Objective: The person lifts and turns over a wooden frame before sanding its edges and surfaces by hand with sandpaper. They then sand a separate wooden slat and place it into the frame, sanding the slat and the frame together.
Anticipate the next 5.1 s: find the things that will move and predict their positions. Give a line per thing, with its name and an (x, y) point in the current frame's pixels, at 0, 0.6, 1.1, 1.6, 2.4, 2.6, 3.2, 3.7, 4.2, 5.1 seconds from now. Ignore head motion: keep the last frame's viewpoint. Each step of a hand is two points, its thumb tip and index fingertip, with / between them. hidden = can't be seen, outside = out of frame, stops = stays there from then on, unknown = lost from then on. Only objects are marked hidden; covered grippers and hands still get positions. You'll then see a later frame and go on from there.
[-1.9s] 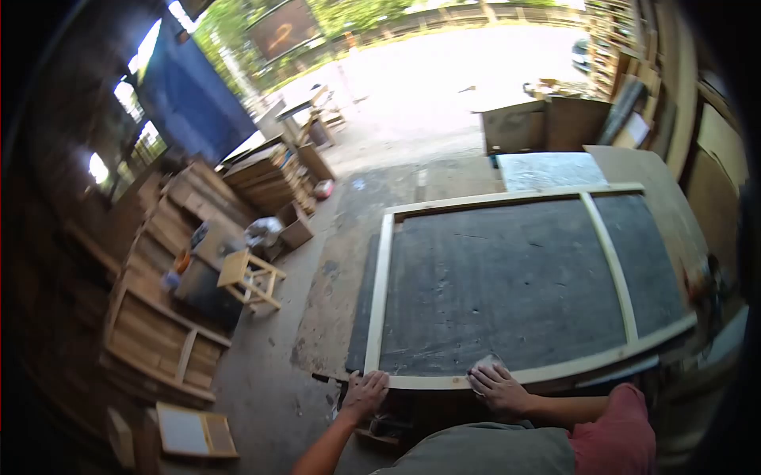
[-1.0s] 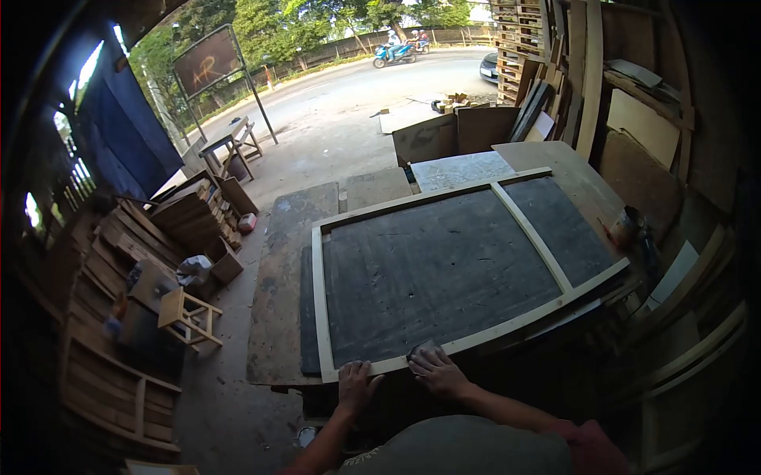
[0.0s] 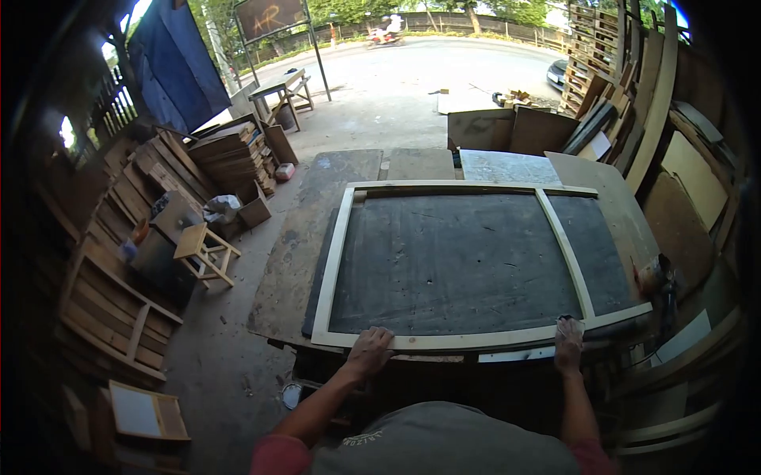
light wooden frame with crossbar: (470, 261) (491, 196) (506, 164) (464, 139) (442, 116) (451, 161) (465, 261) (469, 269) (479, 264) (479, 264)
piece of sandpaper: (570, 323) (622, 196) (656, 200) (587, 149) (603, 132) (598, 154) (556, 232) (569, 237) (588, 318) (611, 320)
left hand: (394, 353)/(392, 336) (412, 213)/(384, 201) (365, 129)/(340, 121) (359, 85)/(331, 63) (295, 92)/(275, 90) (312, 207)/(297, 210) (332, 274)/(318, 272) (336, 278)/(325, 273) (351, 324)/(337, 308) (466, 330)/(458, 311)
right hand: (559, 333)/(560, 324) (616, 199)/(623, 188) (655, 202)/(660, 193) (592, 156)/(593, 151) (618, 113)/(614, 118) (604, 129)/(598, 144) (554, 218)/(552, 227) (570, 227)/(567, 241) (574, 316)/(580, 308) (600, 315)/(609, 309)

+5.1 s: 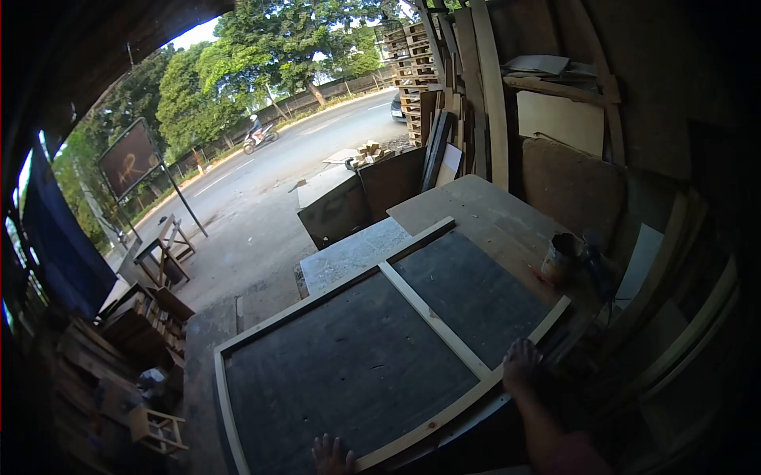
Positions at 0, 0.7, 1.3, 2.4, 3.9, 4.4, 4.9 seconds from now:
piece of sandpaper: (524, 351) (515, 366) (562, 310) (523, 352) (540, 336) stops
left hand: (353, 453)/(338, 438) (354, 453)/(342, 441) (475, 400)/(467, 383) stops
right hand: (507, 356)/(516, 341) (501, 369)/(508, 354) (546, 314)/(552, 303) (508, 364)/(514, 348) (528, 347)/(532, 332) (533, 340)/(535, 327) (527, 346)/(527, 331)

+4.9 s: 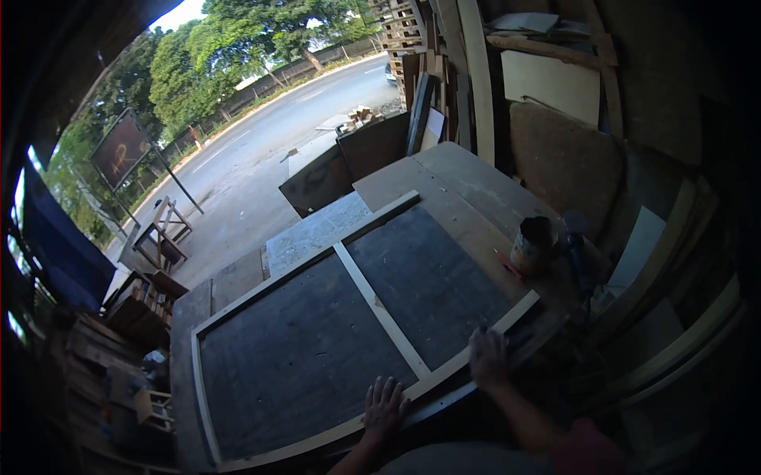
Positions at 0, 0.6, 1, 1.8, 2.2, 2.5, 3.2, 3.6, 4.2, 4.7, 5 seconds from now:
piece of sandpaper: (489, 342) (530, 303) (533, 303) (485, 342) (453, 363) (526, 303) (433, 375) (437, 371) (454, 370) (457, 368) (424, 387)
right hand: (473, 350)/(476, 332) (513, 310)/(521, 295) (519, 305)/(528, 292) (473, 352)/(479, 333) (443, 381)/(442, 362) (509, 313)/(510, 300) (430, 393)/(428, 377) (435, 385)/(437, 368) (444, 389)/(442, 372) (451, 388)/(447, 375) (417, 403)/(414, 389)

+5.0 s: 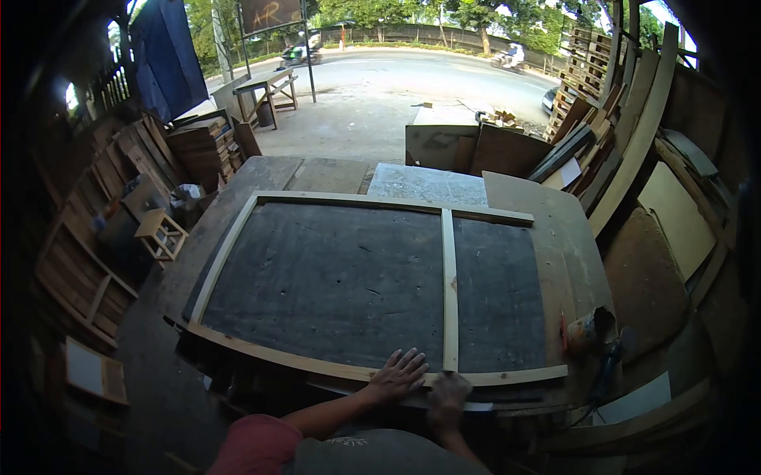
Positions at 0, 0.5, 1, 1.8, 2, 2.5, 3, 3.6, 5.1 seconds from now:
piece of sandpaper: (449, 382) (449, 378) (435, 382) (464, 356) (460, 383) (529, 377) (549, 375) (488, 381) (396, 377)
left hand: (422, 382)/(425, 363) (344, 346)/(336, 329) (345, 347)/(336, 333) (346, 345)/(336, 332) (344, 346)/(334, 332) (346, 346)/(337, 333) (345, 345)/(336, 331) (268, 360)/(266, 344) (401, 392)/(406, 369)
right hand: (434, 393)/(439, 379) (426, 391)/(431, 378) (409, 397)/(414, 383) (440, 363)/(451, 348) (435, 395)/(447, 378) (510, 379)/(523, 365) (537, 370)/(549, 363) (468, 383)/(480, 369) (474, 374)/(472, 377)

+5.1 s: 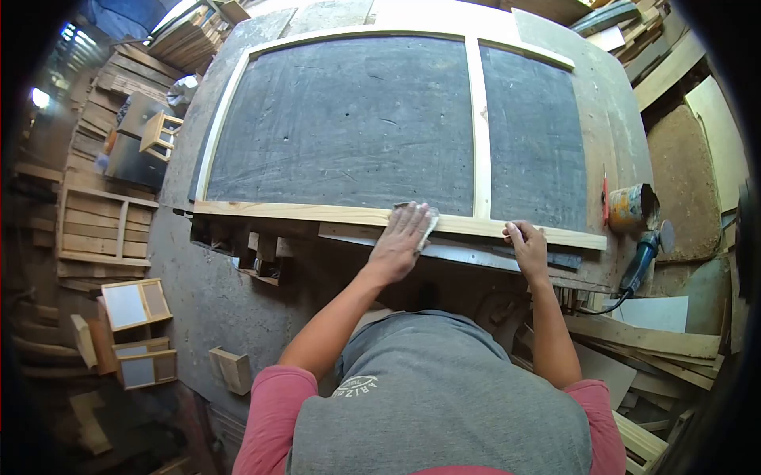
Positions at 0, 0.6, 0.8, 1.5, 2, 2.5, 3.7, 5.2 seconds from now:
piece of sandpaper: (419, 221) (417, 221) (417, 222) (436, 225) (306, 215) (321, 219) (342, 215) (207, 208)
left hand: (425, 240)/(430, 212) (421, 245)/(426, 210) (412, 244)/(427, 211) (444, 243)/(450, 210) (328, 216)/(310, 195) (347, 230)/(337, 203) (367, 222)/(351, 198) (218, 200)/(201, 193)
right hand: (509, 224)/(507, 228) (420, 241)/(430, 257) (427, 243)/(428, 257) (623, 250)/(631, 248) (564, 248)/(578, 236) (542, 250)/(558, 229) (524, 246)/(535, 228) (369, 194)/(382, 178)

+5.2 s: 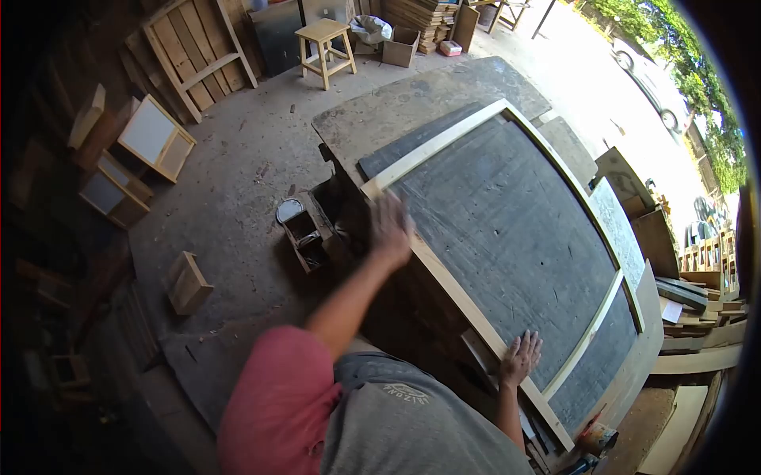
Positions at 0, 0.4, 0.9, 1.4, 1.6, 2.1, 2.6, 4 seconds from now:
piece of sandpaper: (391, 211) (376, 196) (429, 251) (394, 216) (375, 187) (402, 227) (437, 271) (444, 276)
left hand: (410, 219)/(401, 193) (397, 205)/(381, 182) (441, 273)/(442, 248) (409, 231)/(397, 206) (393, 197)/(377, 176) (419, 241)/(414, 214) (450, 292)/(453, 263) (449, 305)/(457, 277)

